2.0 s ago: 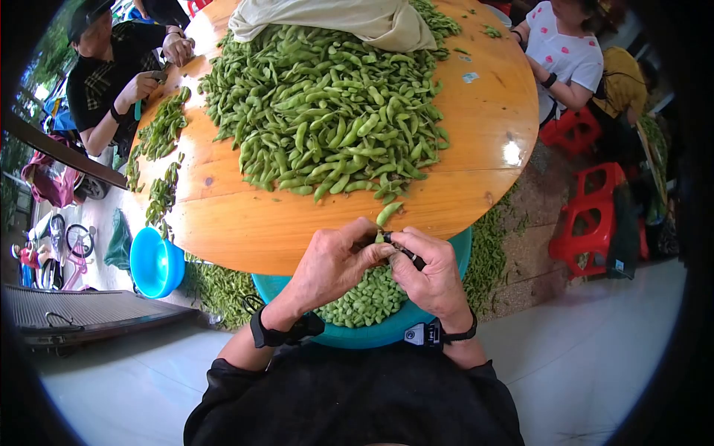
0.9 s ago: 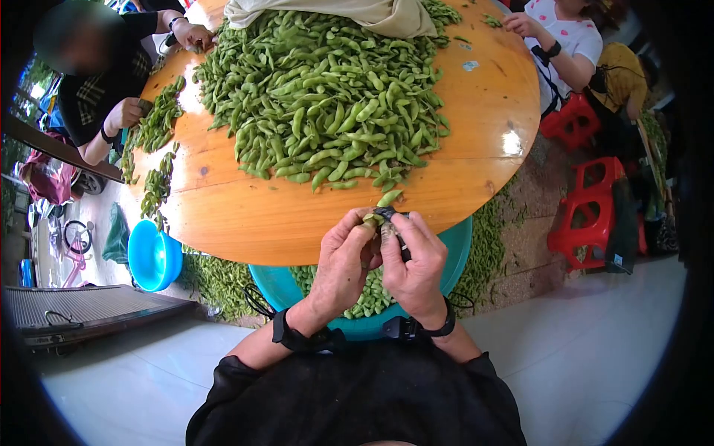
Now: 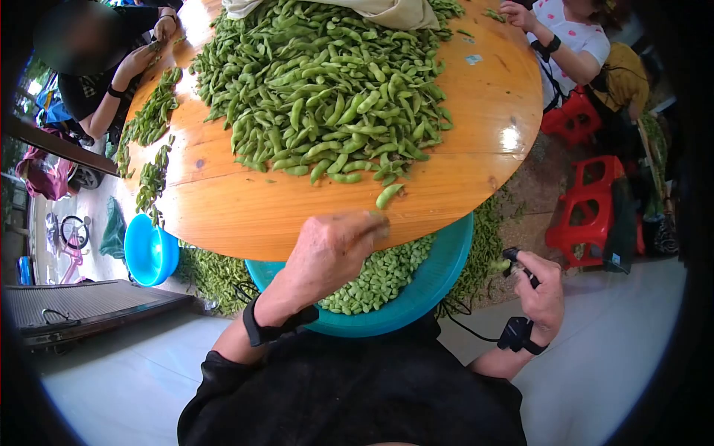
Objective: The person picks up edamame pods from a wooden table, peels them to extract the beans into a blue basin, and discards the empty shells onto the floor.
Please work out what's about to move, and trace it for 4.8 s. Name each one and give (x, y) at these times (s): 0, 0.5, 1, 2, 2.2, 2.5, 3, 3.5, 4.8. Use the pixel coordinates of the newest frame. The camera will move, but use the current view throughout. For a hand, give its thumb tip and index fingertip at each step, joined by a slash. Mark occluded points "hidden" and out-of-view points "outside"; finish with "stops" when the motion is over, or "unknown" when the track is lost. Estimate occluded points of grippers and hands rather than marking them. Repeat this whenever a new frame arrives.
small black peeling tool: (519, 264) (457, 244) (409, 228) (406, 243) (401, 242) (400, 236) (461, 238) (485, 235) (418, 224)
green edamame pod: hidden (376, 228) (396, 226) (386, 231) (383, 228) (383, 225) (448, 229) hidden hidden
green edamame pod: (388, 195) (388, 195) (388, 195) (388, 195) (388, 195) (388, 195) (388, 195) (394, 193) (411, 235)
left hand: (377, 242)/(382, 221) (357, 233)/(375, 215) (382, 234)/(382, 235) (377, 232)/(372, 223) (376, 232)/(375, 220) (373, 228)/(384, 225) (386, 265)/(410, 244) (381, 204)/(384, 189) (386, 230)/(390, 239)
right hand: (515, 277)/(508, 262) (454, 248)/(450, 234) (403, 240)/(389, 222) (393, 248)/(392, 234) (393, 246)/(393, 232) (395, 242)/(395, 225) (454, 242)/(456, 228) (482, 237)/(482, 222) (420, 237)/(406, 226)

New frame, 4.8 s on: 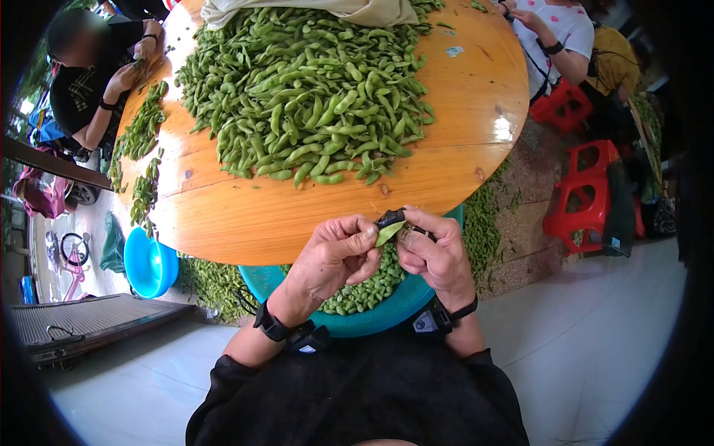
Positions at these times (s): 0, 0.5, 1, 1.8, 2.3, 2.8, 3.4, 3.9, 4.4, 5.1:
small black peeling tool: (402, 221) (398, 226) (395, 228) (389, 230) (396, 224) (492, 231) (381, 222) (384, 227) (391, 242) (389, 238)
green edamame pod: (389, 232) (385, 226) (373, 226) (365, 228) (371, 230) hidden hidden hidden hidden hidden
green edamame pod: (328, 178) (328, 178) (328, 178) (328, 178) (328, 178) (323, 177) (365, 212) (370, 232) (368, 235) (363, 228)
left hand: (369, 228)/(374, 237) (381, 246)/(377, 222) (373, 237)/(373, 217) (360, 231)/(369, 238) (363, 240)/(372, 236) (312, 185)/(320, 168) (357, 228)/(350, 220) (356, 235)/(350, 221) (369, 232)/(361, 230) (362, 230)/(360, 219)
right hand: (404, 233)/(389, 223) (393, 234)/(387, 222) (386, 236)/(385, 222) (383, 237)/(385, 223) (385, 237)/(384, 224) (491, 238)/(491, 221) (375, 228)/(358, 216) (387, 237)/(369, 232) (379, 240)/(374, 231) (382, 240)/(379, 225)

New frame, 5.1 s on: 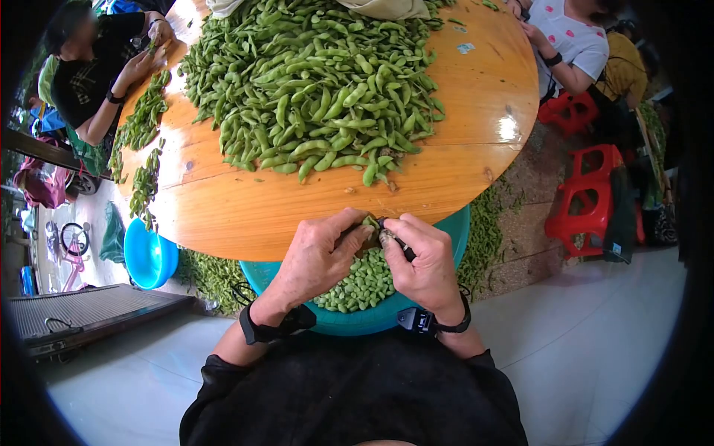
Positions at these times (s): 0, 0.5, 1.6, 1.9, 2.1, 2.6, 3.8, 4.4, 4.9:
small black peeling tool: (396, 237) (385, 222) (413, 226) (512, 233) (505, 239) (444, 222) (410, 225) (391, 216) (378, 213)
green edamame pod: (370, 226) (365, 218) (396, 222) hidden hidden hidden hidden hidden hidden
green edamame pod: (370, 171) (370, 171) (370, 171) (370, 171) (363, 168) (342, 182) (386, 217) (373, 205) (357, 203)
left hand: (369, 229)/(367, 217) (358, 223)/(377, 205) (371, 240)/(391, 223) (373, 222)/(372, 203) (365, 185)/(365, 166) (338, 180)/(336, 162) (380, 212)/(370, 207) (364, 204)/(379, 197) (355, 213)/(368, 200)
right hand: (389, 240)/(387, 224) (380, 235)/(379, 214) (408, 232)/(412, 218) (509, 240)/(512, 225) (503, 238)/(505, 222) (440, 226)/(436, 209) (396, 227)/(391, 213) (385, 223)/(387, 206) (376, 224)/(378, 207)

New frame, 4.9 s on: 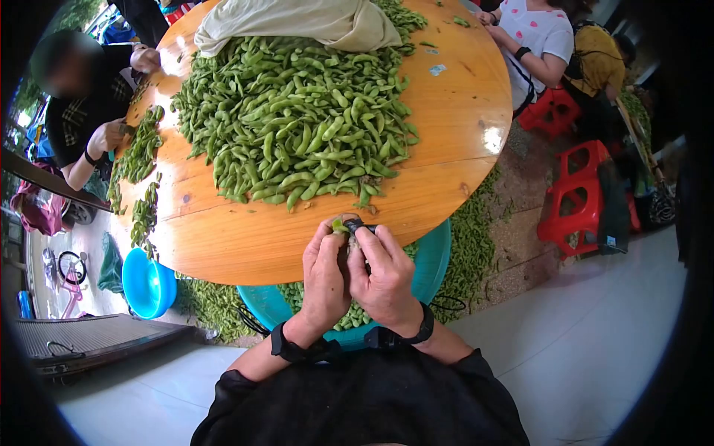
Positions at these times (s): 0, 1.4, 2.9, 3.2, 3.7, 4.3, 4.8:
small black peeling tool: (358, 234) (510, 250) (494, 245) (507, 242) (466, 233) (380, 224) (386, 231)
green edamame pod: (339, 226) (495, 252) hidden hidden hidden hidden hidden
green edamame pod: hidden hidden hidden hidden (365, 198) (353, 211) (364, 239)
left hand: (338, 236)/(349, 223) (363, 296)/(374, 288) (420, 289)/(421, 282) (395, 231)/(390, 225) (364, 205)/(358, 195) (343, 223)/(344, 214) (353, 246)/(357, 238)
right hand: (357, 244)/(358, 229) (505, 256)/(500, 248) (486, 250)/(486, 239) (500, 246)/(501, 233) (461, 237)/(459, 226) (369, 232)/(363, 219) (380, 240)/(368, 226)

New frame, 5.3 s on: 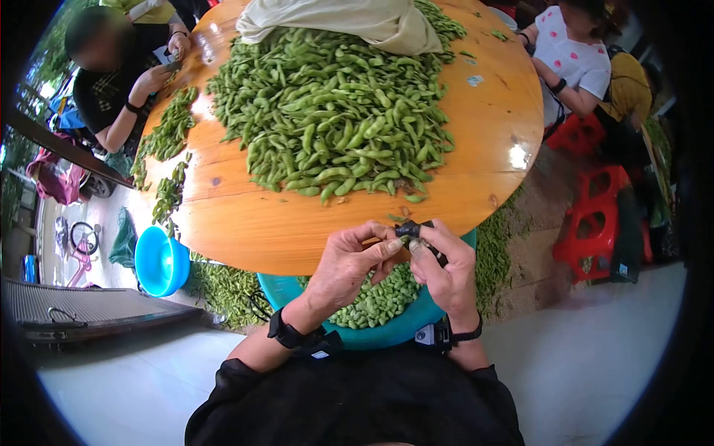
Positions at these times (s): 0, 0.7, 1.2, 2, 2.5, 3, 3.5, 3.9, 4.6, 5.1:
small black peeling tool: (421, 240) (418, 244) (411, 239) (408, 247) (522, 261) (436, 229) (407, 239) (413, 253) (408, 253) (503, 252)
green edamame pod: (404, 240) (401, 242) (391, 242) (394, 251) (500, 263) hidden hidden hidden hidden hidden
green edamame pod: hidden hidden hidden (414, 198) (412, 198) (412, 219) (393, 245) (395, 253) (391, 252) hidden
left hand: (395, 241)/(399, 243) (393, 243)/(393, 250) (387, 243)/(385, 248) (391, 251)/(389, 246) (408, 208)/(416, 196) (401, 227)/(405, 218) (386, 245)/(379, 237) (395, 254)/(389, 248) (389, 253)/(402, 236) (340, 215)/(341, 199)
right hand: (413, 248)/(407, 234) (412, 250)/(411, 237) (404, 246)/(398, 232) (403, 255)/(405, 240) (523, 265)/(523, 253) (431, 235)/(422, 222) (407, 242)/(395, 231) (403, 263)/(398, 251) (409, 262)/(408, 249) (501, 249)/(505, 233)

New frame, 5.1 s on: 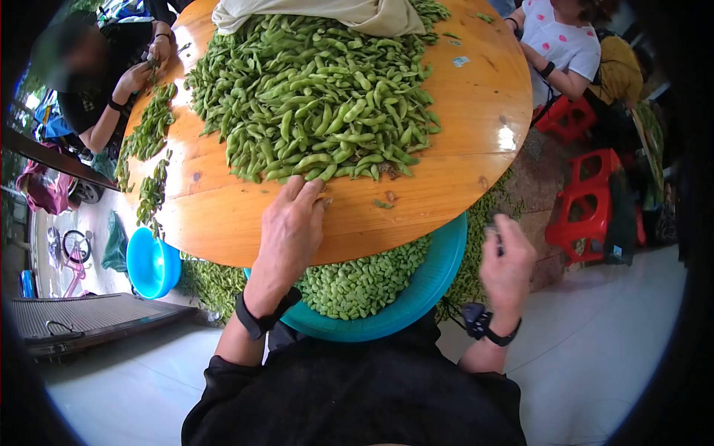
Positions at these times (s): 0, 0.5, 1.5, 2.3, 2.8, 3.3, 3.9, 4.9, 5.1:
small black peeling tool: (495, 236) (457, 177) (455, 197) (458, 196) (437, 196) (410, 206) (395, 217) (449, 252) (511, 251)
green edamame pod: hidden hidden hidden hidden (384, 190) (385, 203) (381, 226) (428, 250) (486, 258)
left hand: (323, 204)/(323, 187) (394, 209)/(411, 191) (402, 182)/(416, 158) (374, 183)/(378, 169) (368, 194)/(382, 176) (380, 203)/(382, 203) (370, 221)/(370, 230) (373, 289)/(383, 274) (370, 227)/(368, 210)
right hand: (493, 233)/(497, 216) (460, 194)/(456, 180) (455, 203)/(453, 187) (457, 201)/(457, 184) (434, 200)/(431, 185) (401, 217)/(395, 196) (400, 227)/(384, 214) (444, 257)/(442, 245) (510, 256)/(511, 240)

